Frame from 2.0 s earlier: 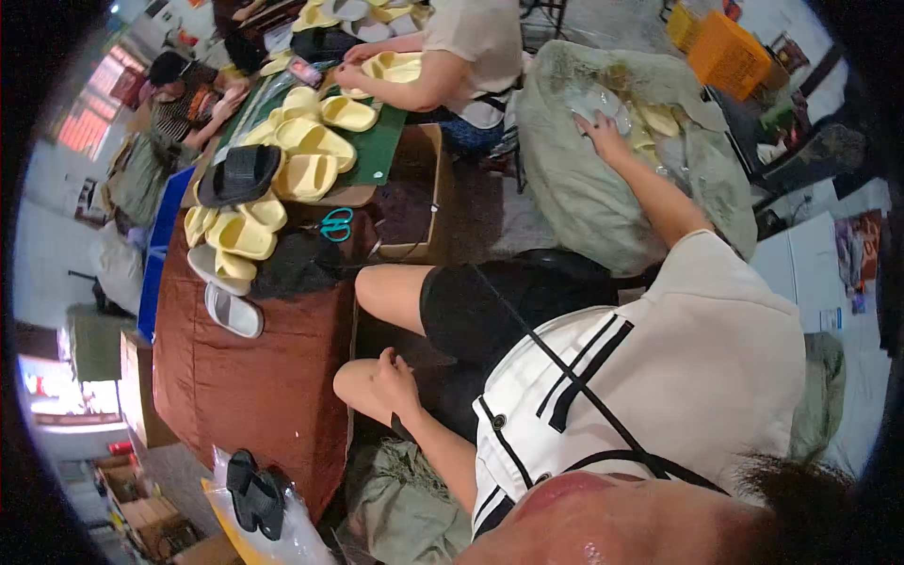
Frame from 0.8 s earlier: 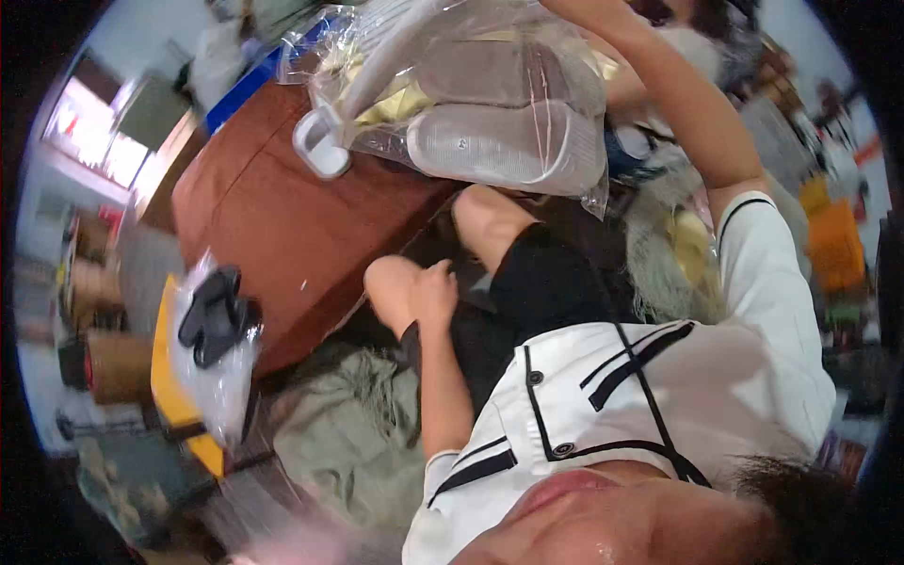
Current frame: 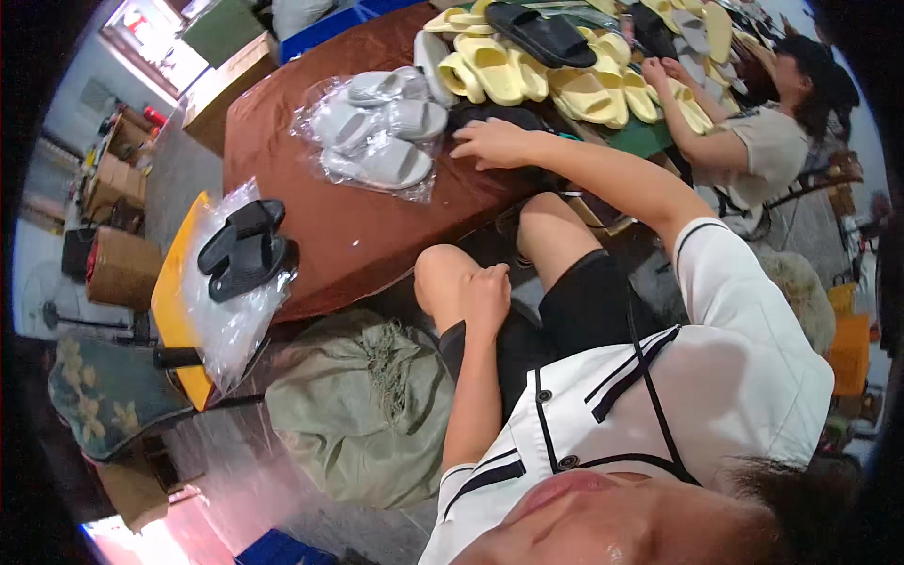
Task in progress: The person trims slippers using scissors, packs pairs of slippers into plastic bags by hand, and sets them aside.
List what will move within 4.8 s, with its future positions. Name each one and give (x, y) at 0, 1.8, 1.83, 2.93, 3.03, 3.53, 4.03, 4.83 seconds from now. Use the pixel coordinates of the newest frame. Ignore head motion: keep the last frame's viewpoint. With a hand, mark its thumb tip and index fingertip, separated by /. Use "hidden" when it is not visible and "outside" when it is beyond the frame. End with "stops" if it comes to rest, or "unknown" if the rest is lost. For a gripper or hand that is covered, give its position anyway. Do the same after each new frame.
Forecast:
bunch of bagged yellow slippers: hidden (746, 312) (772, 323) (383, 87) (377, 120) (445, 118) stops
left hand: (503, 276)/(504, 270) (482, 274)/(478, 264) (486, 274)/(482, 263) (493, 271)/(494, 267) (490, 275)/(491, 270) (444, 271)/(447, 264) (519, 315)/(531, 325) (494, 430)/(497, 440)
right hand: (483, 168)/(457, 158) (759, 334)/(765, 339) (769, 331)/(772, 336) (366, 83)/(377, 63) (366, 123)/(362, 94) (727, 205)/(730, 197) (703, 333)/(730, 304) (723, 334)/(732, 332)

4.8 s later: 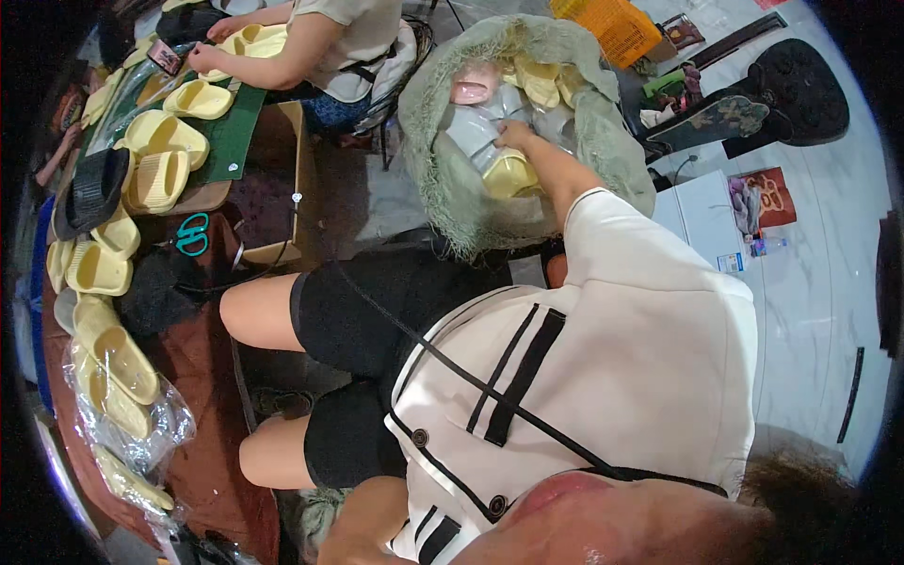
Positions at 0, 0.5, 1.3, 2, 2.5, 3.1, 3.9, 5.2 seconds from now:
bunch of bagged grey and yellow slippers: (489, 141) (498, 137) (438, 75) (75, 392) (112, 394) (108, 385) stops
left hand: outside outside (211, 386)/(209, 378) (218, 381)/(211, 377) (216, 381)/(211, 378) (212, 365)/(205, 361) (224, 374)/(227, 369) (229, 378)/(224, 370)
right hand: (490, 148)/(496, 136) (492, 145)/(499, 132) (495, 21)/(497, 9) unknown

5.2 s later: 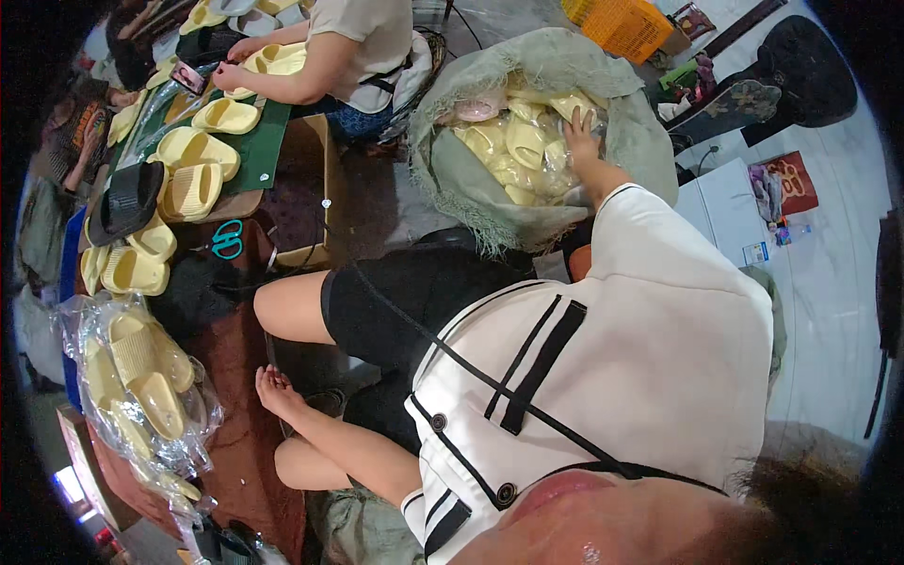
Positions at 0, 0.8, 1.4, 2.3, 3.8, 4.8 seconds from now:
bagged pair of yellow slippers: (572, 107) (459, 70) (64, 334) (127, 409) stops
pair of light grey slippers: hidden (505, 123) (113, 354) (100, 389) (272, 417) (330, 392)
clear plastic bag: hidden (511, 131) (123, 355) (101, 396) (270, 430) (339, 397)
left hand: (262, 373)/(258, 366) (260, 371)/(255, 364) (268, 376)/(261, 371) (261, 371)/(254, 364) (298, 479)/(284, 440) (319, 467)/(312, 461)
right hand: (573, 140)/(566, 119) (505, 108)/(497, 85) (128, 309)/(57, 310) (137, 406)/(141, 454) (210, 446)/(204, 437) (343, 328)/(295, 335)

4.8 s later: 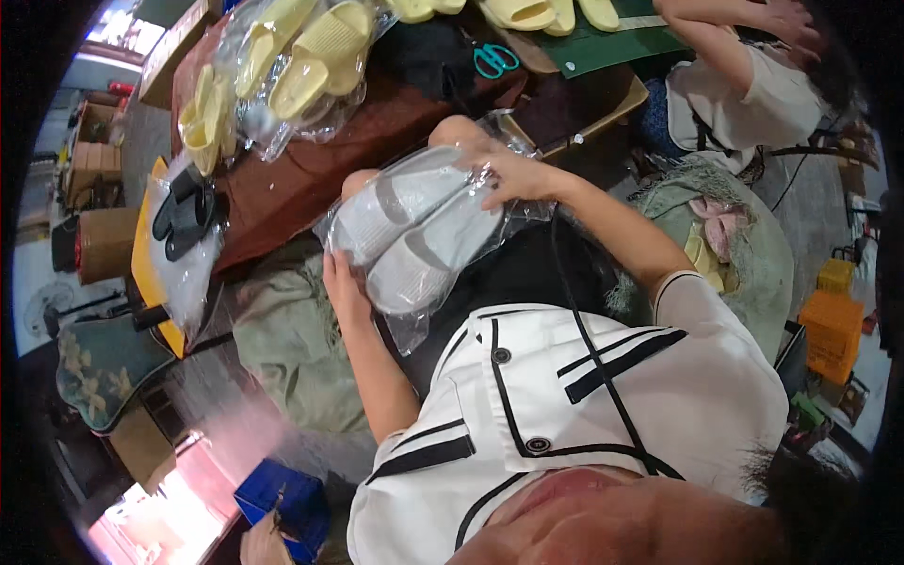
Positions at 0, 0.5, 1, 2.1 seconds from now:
pair of light grey slippers: (417, 226) (433, 211) (469, 181) (435, 161)
clear plastic bag: (417, 236) (421, 224) (416, 202) (390, 259)
left hand: (337, 247)/(337, 237) (336, 231)/(341, 220) (352, 262)/(339, 242) (463, 276)/(477, 253)
right hand: (485, 211)/(454, 169) (490, 194)/(470, 160) (532, 173)/(517, 141) (513, 158)/(501, 137)

